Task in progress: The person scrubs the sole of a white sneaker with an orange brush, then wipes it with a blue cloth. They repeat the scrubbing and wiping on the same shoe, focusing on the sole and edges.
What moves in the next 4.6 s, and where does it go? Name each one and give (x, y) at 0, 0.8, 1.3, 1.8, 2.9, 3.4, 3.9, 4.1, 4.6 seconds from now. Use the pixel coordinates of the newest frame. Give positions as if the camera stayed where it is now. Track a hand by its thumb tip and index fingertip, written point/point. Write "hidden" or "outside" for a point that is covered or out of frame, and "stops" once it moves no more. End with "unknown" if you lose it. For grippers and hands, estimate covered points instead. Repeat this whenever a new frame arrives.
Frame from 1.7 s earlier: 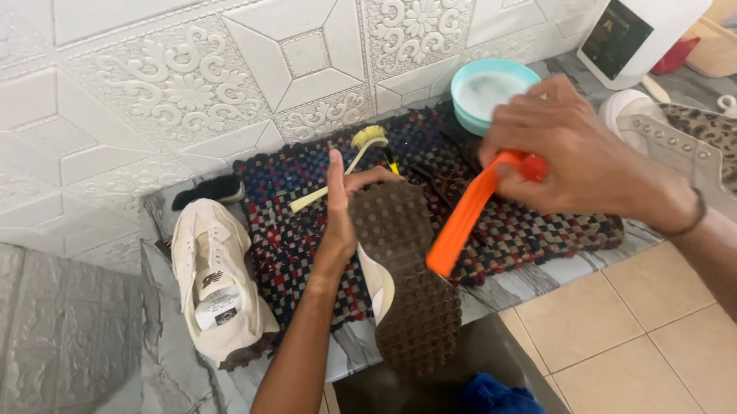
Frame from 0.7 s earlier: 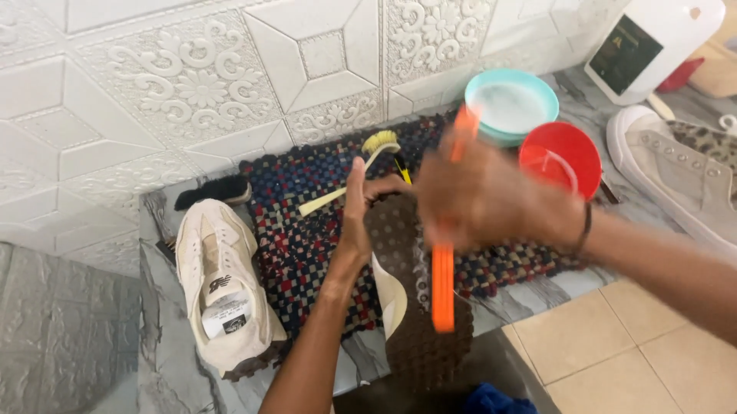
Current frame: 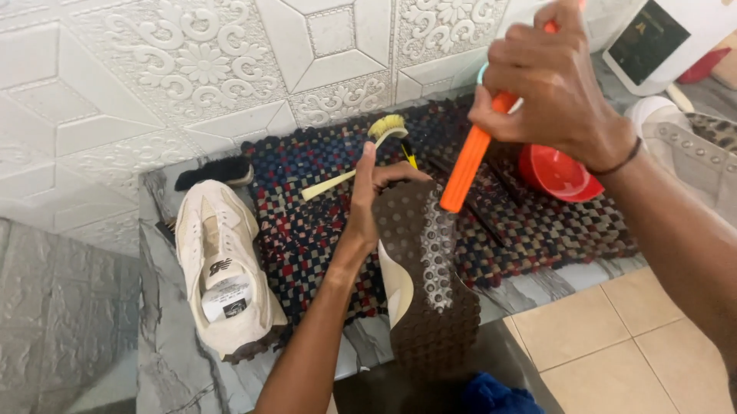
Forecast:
white sneaker with brown sole: (424, 276) (420, 286) (427, 283) (428, 282) (427, 286) (431, 285) (425, 298) (424, 286) (411, 267)
orange scrub brush: (493, 115) (423, 118) (422, 148) (414, 178) (409, 193) (406, 214) (405, 226) (475, 87) (682, 166)
left hand: (370, 147)/(431, 185) (378, 150)/(419, 175) (383, 149)/(438, 182) (380, 144)/(436, 169) (398, 169)/(396, 160) (371, 140)/(425, 180) (382, 151)/(430, 183) (377, 158)/(428, 193) (360, 134)/(411, 165)
right hand: (473, 103)/(479, 124) (399, 130)/(410, 131) (401, 145)/(420, 157) (397, 117)/(408, 125) (379, 173)/(379, 185) (360, 213)/(376, 219) (417, 94)/(433, 109) (490, 43)/(522, 61) (706, 196)/(702, 162)

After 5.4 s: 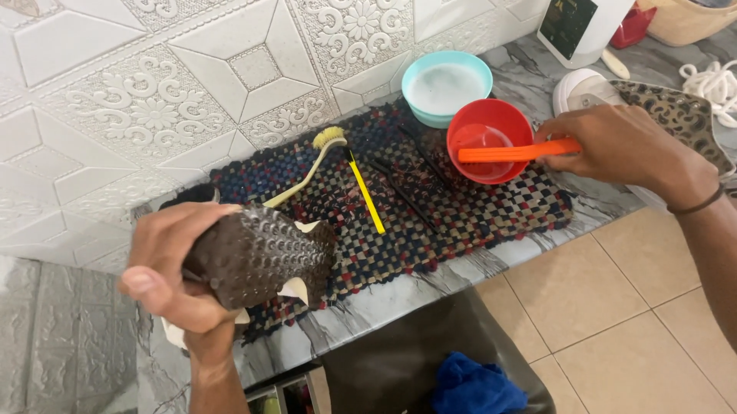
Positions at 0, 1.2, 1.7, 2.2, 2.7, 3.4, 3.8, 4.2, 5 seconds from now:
white sneaker with brown sole: (256, 260) (266, 298) (263, 307) (276, 299) (277, 298) (256, 287) (256, 285) (246, 272) (233, 270)
orange scrub brush: (518, 152) (456, 185) (359, 178) (372, 188) (365, 208) (320, 271) (355, 173) (337, 233) (347, 187)
left hand: (147, 297)/(228, 212) (189, 310)/(267, 247) (193, 309)/(278, 258) (215, 297)/(289, 255) (218, 298)/(291, 256) (170, 279)/(263, 241) (172, 271)/(263, 235) (138, 250)/(243, 223) (113, 243)/(223, 215)
right hand: (543, 167)/(541, 145) (480, 180)/(459, 177) (367, 133)/(371, 148) (375, 150)/(385, 145) (355, 162)/(369, 159) (303, 256)/(337, 260) (356, 136)/(369, 157) (327, 227)/(335, 197) (336, 162)/(344, 167)

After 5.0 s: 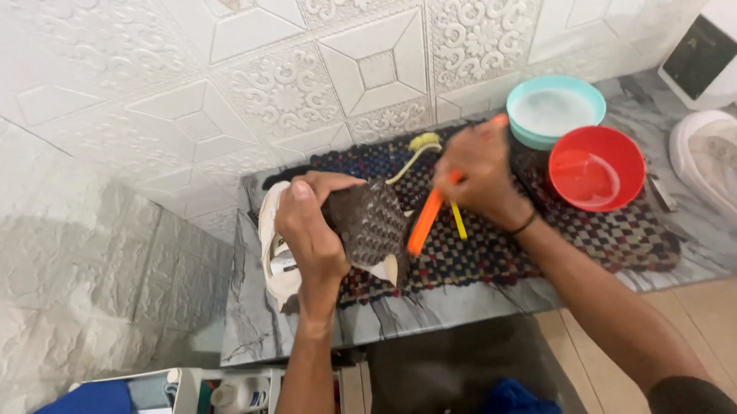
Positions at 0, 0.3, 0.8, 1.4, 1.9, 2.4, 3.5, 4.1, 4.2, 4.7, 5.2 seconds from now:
white sneaker with brown sole: (366, 228) (381, 248) (388, 257) (398, 261) (395, 273) (375, 288) (443, 295) (475, 323) (489, 321) (477, 289) (484, 278)
orange scrub brush: (446, 186) (509, 222) (589, 154) (586, 112) (600, 95) (630, 177) (639, 173) (694, 223) (682, 277) (565, 268) (616, 209)
left hand: (294, 184)/(362, 182) (333, 216)/(382, 210) (324, 282)/(368, 228) (366, 243)/(349, 215) (366, 258)/(363, 237) (315, 273)/(329, 261) (417, 257)/(421, 255) (436, 247)/(490, 271) (450, 243)/(501, 256) (482, 229)/(503, 214) (504, 210)/(524, 195)
right hand: (440, 162)/(447, 168) (497, 191)/(524, 213) (615, 176)/(592, 148) (594, 118)/(607, 116) (613, 109)/(624, 102) (655, 197)/(655, 175) (672, 202)/(666, 176) outside/(705, 208) (689, 234)/(677, 259) (540, 283)/(555, 241) (606, 177)/(617, 144)

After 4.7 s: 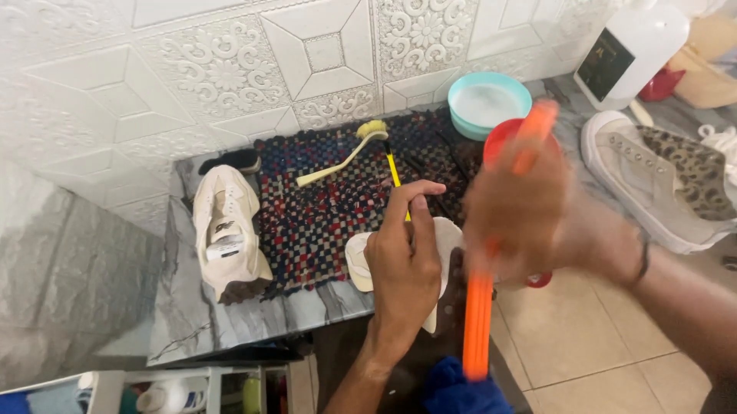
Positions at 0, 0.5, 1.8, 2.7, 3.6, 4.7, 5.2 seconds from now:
white sneaker with brown sole: (415, 262) (422, 252) (407, 280) (371, 299) (397, 271) (418, 258) (421, 257)
orange scrub brush: (493, 241) (536, 187) (500, 195) (424, 294) (533, 255) (523, 224) (522, 237)
left hand: (419, 203)/(439, 191) (440, 186)/(458, 173) (427, 218)/(450, 211) (368, 217)/(382, 186) (364, 228)/(364, 204) (411, 272)/(412, 250) (426, 255)/(431, 234)
right hand: (471, 255)/(486, 218) (528, 158)/(537, 128) (507, 197)/(494, 188) (394, 318)/(430, 296) (525, 218)/(541, 242) (518, 212)/(526, 226) (527, 216)/(536, 234)

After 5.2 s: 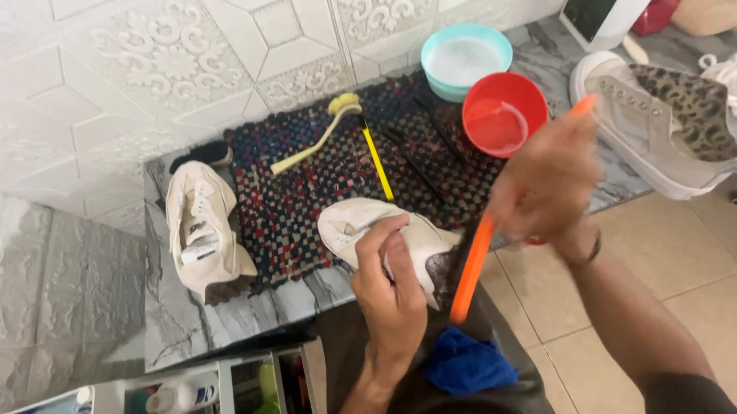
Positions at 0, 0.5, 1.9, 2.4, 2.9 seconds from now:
orange scrub brush: (501, 209) (477, 205) (473, 190) (512, 191) (495, 193)
left hand: (396, 242)/(401, 218) (421, 236)/(420, 208) (371, 261)/(369, 238) (411, 196)/(420, 176) (414, 183)/(419, 165)
right hand: (504, 187)/(516, 204) (479, 170)/(488, 180) (464, 195)/(464, 178) (514, 135)/(526, 153) (463, 194)/(486, 202)

